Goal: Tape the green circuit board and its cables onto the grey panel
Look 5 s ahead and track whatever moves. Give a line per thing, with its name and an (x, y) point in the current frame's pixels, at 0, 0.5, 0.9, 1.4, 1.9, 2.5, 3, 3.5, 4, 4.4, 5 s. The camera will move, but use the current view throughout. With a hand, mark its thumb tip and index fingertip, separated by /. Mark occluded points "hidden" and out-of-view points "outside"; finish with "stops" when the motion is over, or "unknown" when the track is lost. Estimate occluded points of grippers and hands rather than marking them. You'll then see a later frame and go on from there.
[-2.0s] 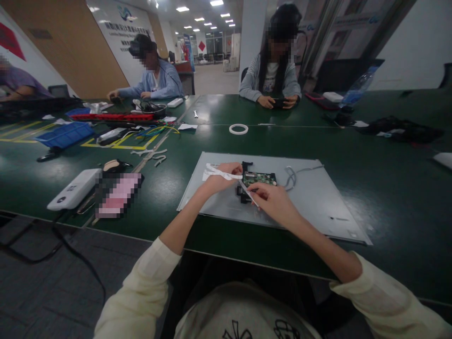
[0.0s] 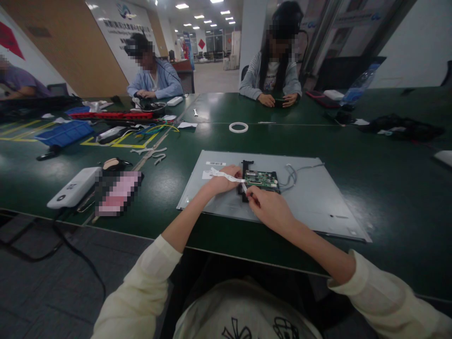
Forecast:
white tape strip: (224, 174) (224, 176) (225, 175) (225, 175) (225, 175) (225, 175) (225, 175) (226, 176) (233, 182) (234, 183) (246, 169)
left hand: (239, 180)/(240, 180) (241, 181)/(241, 180) (241, 181)/(240, 180) (241, 181)/(240, 180) (240, 181)/(240, 180) (241, 181)/(240, 179) (240, 181)/(240, 180) (241, 180)/(240, 180) (245, 175)/(246, 176) (246, 173)/(245, 175) (238, 167)/(238, 170)
right hand: (252, 199)/(248, 197) (251, 200)/(247, 197) (252, 202)/(248, 197) (253, 202)/(247, 196) (253, 202)/(248, 194) (253, 201)/(248, 193) (252, 202)/(248, 194) (255, 197)/(249, 188) (252, 186)/(251, 180) (246, 193)/(248, 191) (265, 178)/(262, 181)

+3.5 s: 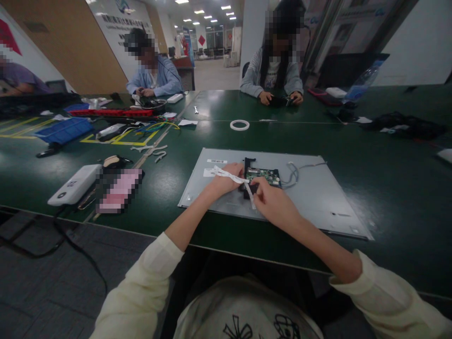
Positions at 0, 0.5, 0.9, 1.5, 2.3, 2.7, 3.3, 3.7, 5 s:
white tape strip: (227, 173) (235, 180) (236, 181) (249, 167) (260, 166) (265, 166) (262, 168) (279, 156) (281, 193)
white tape strip: (232, 177) (233, 181) (231, 181) (229, 174) (228, 169) (229, 171) (230, 173) (223, 167) (236, 185)
left hand: (243, 178)/(242, 178) (247, 173)/(247, 173) (248, 171)/(247, 173) (240, 165)/(240, 167) (249, 160)/(247, 169) (252, 159)/(251, 170) (253, 160)/(251, 172) (239, 151)/(242, 160) (255, 172)/(259, 171)
right hand: (257, 195)/(251, 186) (254, 184)/(253, 177) (248, 190)/(250, 188) (268, 176)/(265, 178) (275, 170)/(273, 175) (282, 165)/(275, 165) (269, 173)/(266, 177) (289, 160)/(286, 169) (286, 185)/(300, 197)

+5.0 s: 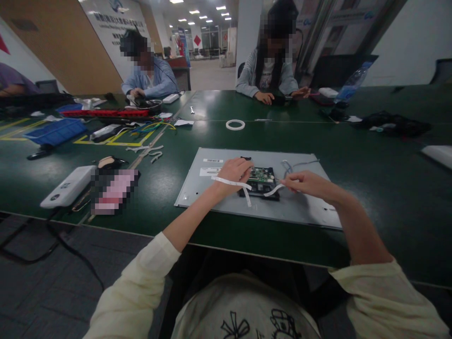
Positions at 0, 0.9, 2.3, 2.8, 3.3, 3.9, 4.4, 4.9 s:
white tape strip: (232, 183) (236, 191) (242, 196) (243, 196) (240, 194) (235, 186) (226, 176) (242, 155)
left hand: (250, 170)/(253, 169) (257, 180)/(264, 177) (261, 193)/(269, 194) (265, 196)/(266, 198) (262, 194)/(261, 197) (253, 173)/(252, 175) (238, 165)/(238, 168) (224, 156)/(230, 152)
right hand: (279, 182)/(292, 193) (283, 187)/(295, 197) (279, 189)/(288, 195) (287, 188)/(299, 196) (292, 188)/(301, 193) (280, 175)/(276, 180) (241, 178)/(240, 182) (254, 153)/(254, 157)

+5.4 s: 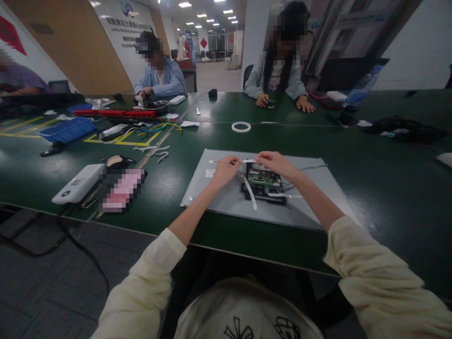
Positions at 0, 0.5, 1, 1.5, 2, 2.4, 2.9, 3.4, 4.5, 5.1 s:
grey metal panel: (275, 189) (275, 189) (275, 189) (275, 189) (275, 189) (275, 189) (275, 189) (278, 189) (374, 178) (387, 177)
green circuit board with black bracket and cables: (264, 180) (264, 180) (264, 180) (264, 180) (264, 180) (264, 180) (264, 180) (269, 180) (371, 174) (389, 177)
left hand: (240, 160)/(241, 165) (243, 164)/(242, 169) (241, 165)/(240, 169) (243, 167)/(239, 170) (240, 167)/(237, 164) (235, 166)/(234, 165) (228, 165)/(230, 163) (224, 162)/(226, 160) (229, 163)/(228, 164) (233, 166)/(231, 166)
right hand: (254, 159)/(255, 164) (256, 164)/(258, 168) (255, 166)/(258, 170) (255, 167)/(258, 169) (259, 169)/(260, 167) (267, 167)/(268, 167) (233, 218)/(224, 203) (230, 207)/(226, 193) (312, 155)/(321, 156) (330, 162)/(337, 159)

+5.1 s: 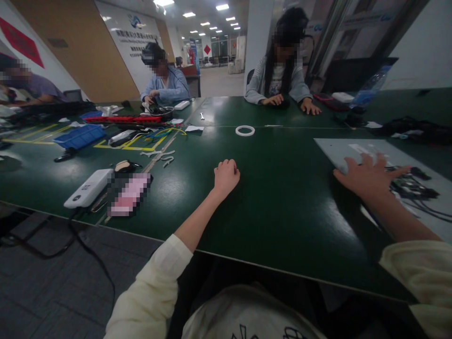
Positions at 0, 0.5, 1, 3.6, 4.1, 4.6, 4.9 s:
grey metal panel: (400, 183) (425, 192) stops
green circuit board with black bracket and cables: (403, 182) (419, 185) (419, 185) hidden hidden hidden (274, 180)
left hand: (237, 171)/(236, 171) (237, 172)/(236, 172) (237, 172)/(236, 173) (240, 173)/(239, 174) (240, 173)/(240, 174) (242, 172)/(242, 172) (257, 176)/(256, 169)
right hand: (337, 166)/(346, 163) (350, 168)/(363, 166) (353, 171)/(366, 164) unknown

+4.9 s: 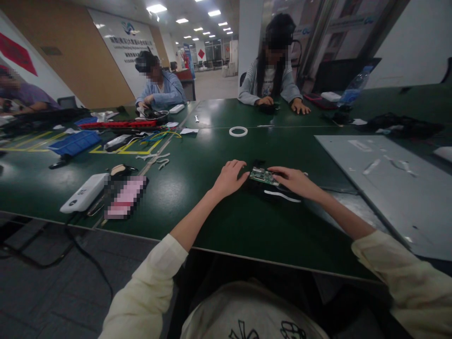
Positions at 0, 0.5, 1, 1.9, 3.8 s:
white tape strip: (282, 195) (284, 194) (284, 194) (277, 193) (233, 188)
left hand: (247, 173)/(247, 167) (258, 195)/(265, 181) (256, 192)/(263, 179) (253, 188)/(259, 177) (252, 186)/(258, 175)
right hand: (275, 176)/(268, 169) (285, 170)/(278, 160) (287, 188)/(287, 188) (282, 196)/(284, 196) unknown

